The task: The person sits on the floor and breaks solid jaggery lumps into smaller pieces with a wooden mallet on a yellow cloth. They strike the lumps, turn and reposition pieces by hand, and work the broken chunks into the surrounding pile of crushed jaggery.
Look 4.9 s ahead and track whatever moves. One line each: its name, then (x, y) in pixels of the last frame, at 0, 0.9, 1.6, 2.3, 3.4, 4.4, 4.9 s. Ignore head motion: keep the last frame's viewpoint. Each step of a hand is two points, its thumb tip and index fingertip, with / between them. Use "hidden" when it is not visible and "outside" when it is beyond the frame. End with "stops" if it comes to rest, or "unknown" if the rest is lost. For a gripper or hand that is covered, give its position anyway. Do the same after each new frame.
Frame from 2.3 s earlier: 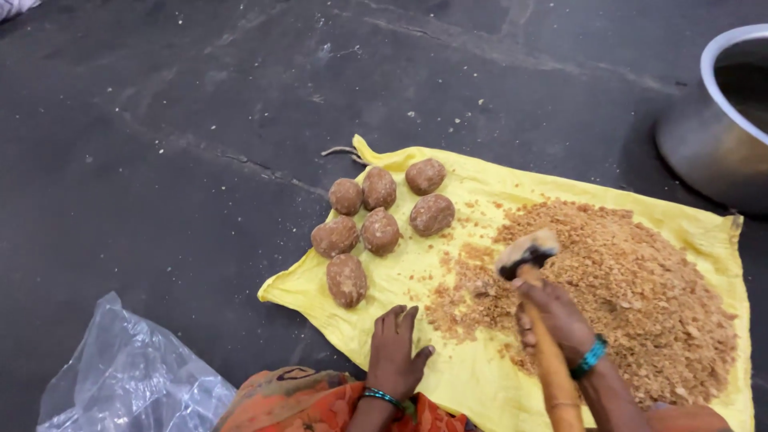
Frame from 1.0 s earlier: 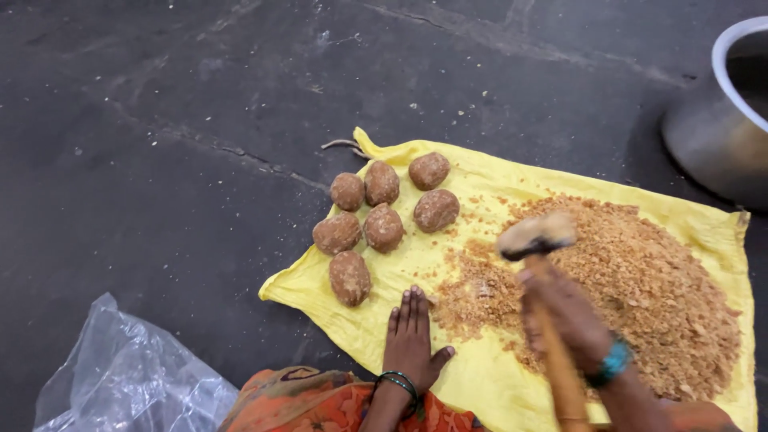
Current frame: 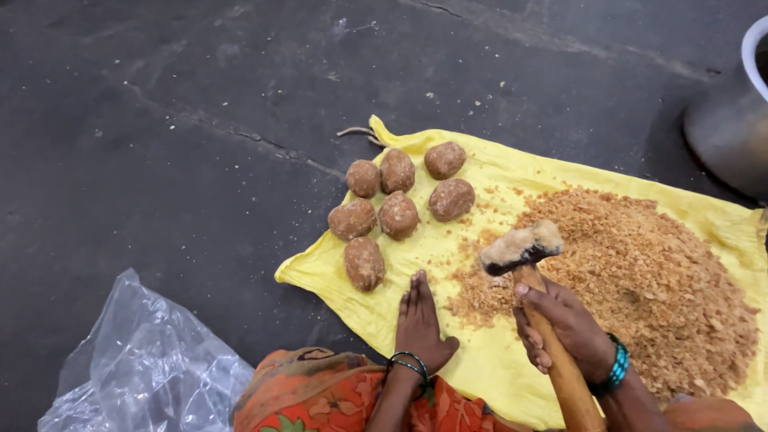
wooden-handled mallet: (540, 306) (576, 314) (596, 351) (579, 383) (559, 389) (535, 361) (561, 334)
oval brown jaggery lump: (451, 199) (451, 199) (451, 199) (451, 199) (451, 199) (449, 207) (519, 246)
left hand: (453, 340)/(418, 274) (455, 336)/(424, 273) (480, 319)/(442, 271) (659, 277)/(595, 234) (619, 284)/(567, 265) (524, 232)/(500, 193) (523, 283)/(534, 218)
right hand: (522, 286)/(520, 297) (560, 281)/(560, 297) (574, 340)/(577, 346) (565, 351)/(558, 365) (555, 348)/(544, 358) (523, 358)/(521, 361) unknown

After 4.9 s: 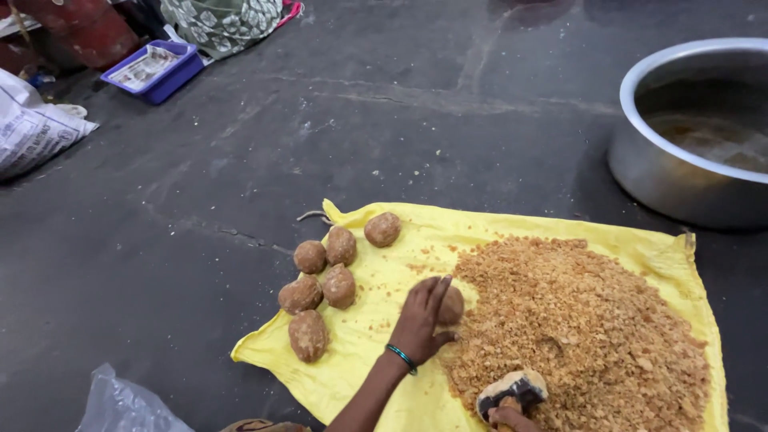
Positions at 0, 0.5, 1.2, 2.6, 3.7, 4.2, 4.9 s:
wooden-handled mallet: (508, 390) (512, 347) (500, 333) (480, 335) (458, 343) (513, 295) (467, 329)
oval brown jaggery lump: (444, 305) (437, 327) (438, 329) (429, 328) stops
left hand: (457, 341)/(448, 277) (440, 352)/(416, 313) (449, 355)/(422, 314) (443, 351)/(416, 310) (442, 353)/(418, 310) (446, 355)/(414, 310) (448, 353)/(416, 312)

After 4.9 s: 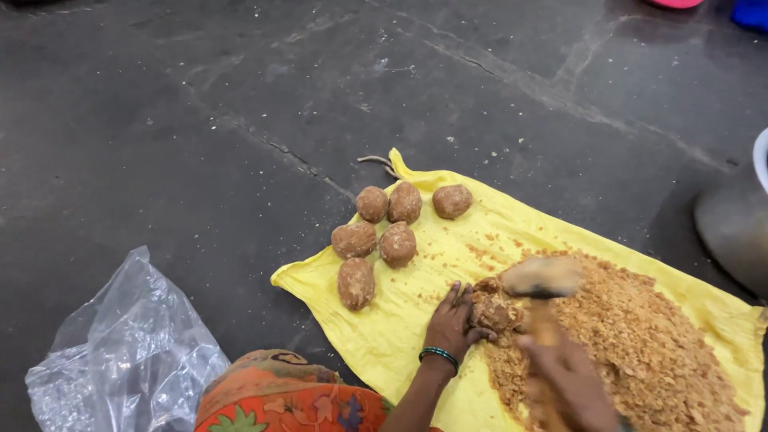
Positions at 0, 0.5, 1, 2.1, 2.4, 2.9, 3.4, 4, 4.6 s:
wooden-handled mallet: (544, 324) (613, 305) (599, 318) (537, 357) (544, 354) (519, 355) (559, 299) (535, 287) (496, 299)
round brown jaggery lump: (397, 245) (397, 245) (397, 245) (397, 245) (397, 245) (416, 250) (456, 282) (464, 275) (462, 283)
left hand: (491, 335)/(466, 286) (493, 343)/(468, 287) (485, 339)/(468, 288) (485, 343)/(463, 282) (470, 299)/(435, 254) (431, 266)/(415, 233) (463, 310)/(440, 265) (463, 301)/(443, 263) (459, 307)/(442, 268)
right hand: (530, 328)/(537, 323) (597, 320)/(593, 314) (594, 343)/(582, 369) (523, 356)/(525, 369) (533, 361)/(528, 368) (500, 381)/(502, 380) (533, 339)/(561, 303) (511, 304)/(527, 297) (477, 299)/(487, 304)

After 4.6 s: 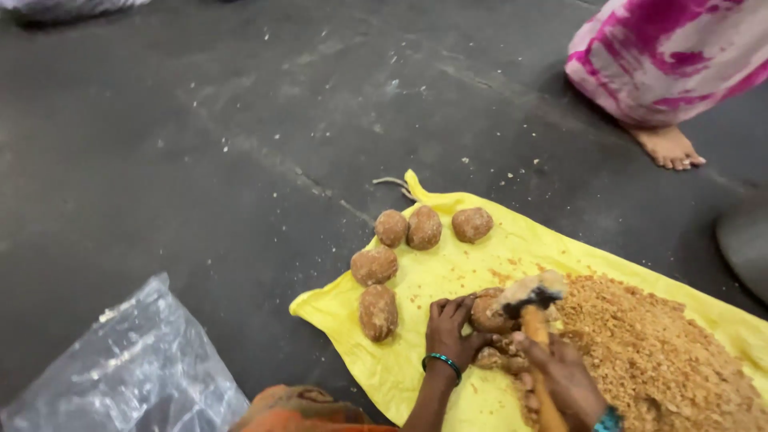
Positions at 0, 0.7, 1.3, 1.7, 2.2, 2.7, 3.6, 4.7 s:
wooden-handled mallet: (536, 336) (544, 335) (555, 350) (703, 372) (664, 370) (614, 378) (586, 364) (580, 361)
round brown jaggery lump: (490, 312) (493, 304) (494, 317) (466, 322) (440, 315) stops
left hand: (491, 339)/(472, 297) (492, 343)/(474, 299) (507, 343)/(471, 289) (491, 336)/(465, 289) (536, 371)/(536, 338) (493, 361)/(503, 313) (431, 325)/(425, 296) (426, 333)/(422, 315)
right hand: (518, 336)/(525, 339) (529, 345)/(545, 346) (541, 355)/(558, 352) (682, 395)/(673, 392) (641, 368)/(637, 374) (598, 369)/(593, 378) (566, 370)/(578, 357) (566, 360)/(566, 373)

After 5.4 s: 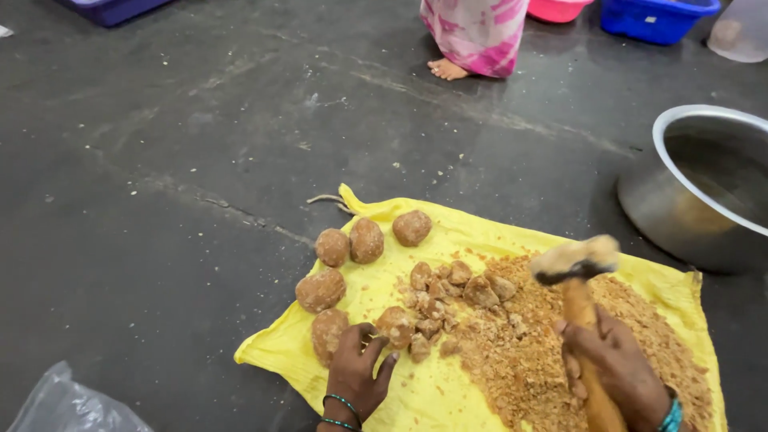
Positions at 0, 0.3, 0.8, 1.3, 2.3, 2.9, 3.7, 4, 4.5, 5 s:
wooden-handled mallet: (581, 314) (536, 329) (529, 336) (544, 354) (633, 313) (609, 318) (538, 344) (581, 326) (598, 326) (550, 339)
left hand: (395, 355)/(385, 342) (394, 358)/(385, 346) (393, 361)/(383, 347) (395, 359)/(385, 347) (399, 372)/(388, 353) (381, 350)/(370, 319) (386, 365)/(379, 338) (389, 359)/(381, 336) (391, 355)/(386, 333) (392, 362)/(385, 337)
right hand: (553, 326)/(556, 312) (523, 340)/(524, 343) (521, 336)/(528, 334) (540, 358)/(542, 363) (607, 321)/(602, 327) (590, 327)/(580, 331) (524, 346)/(526, 341) (549, 335)/(552, 330) (575, 346)/(577, 341) (529, 356)/(529, 342)

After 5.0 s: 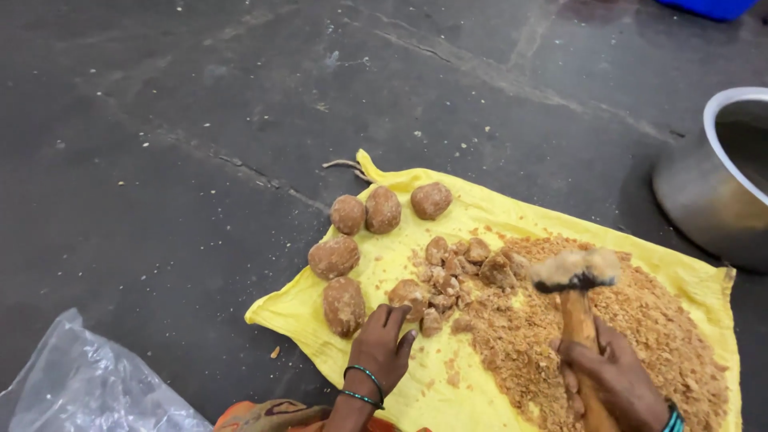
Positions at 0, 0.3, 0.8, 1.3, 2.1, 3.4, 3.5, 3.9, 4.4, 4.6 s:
wooden-handled mallet: (580, 324) (516, 330) (550, 347) (524, 374) (586, 354) (557, 383) (561, 371) (500, 344) (562, 324) (518, 342)
left hand: (413, 333)/(408, 308) (411, 338)/(407, 315) (420, 338)/(417, 316) (419, 338)/(416, 315) (449, 356)/(450, 343) (416, 343)/(411, 325) (418, 346)/(413, 324) (419, 341)/(412, 316) stops
right hand: (557, 339)/(556, 325) (502, 335)/(510, 328) (550, 356)/(554, 349) (511, 410)/(512, 377) (558, 374)/(558, 375) (548, 407)/(556, 391) (551, 395)/(555, 382) (493, 350)/(501, 333) (535, 348)/(544, 326) (505, 354)/(505, 346)

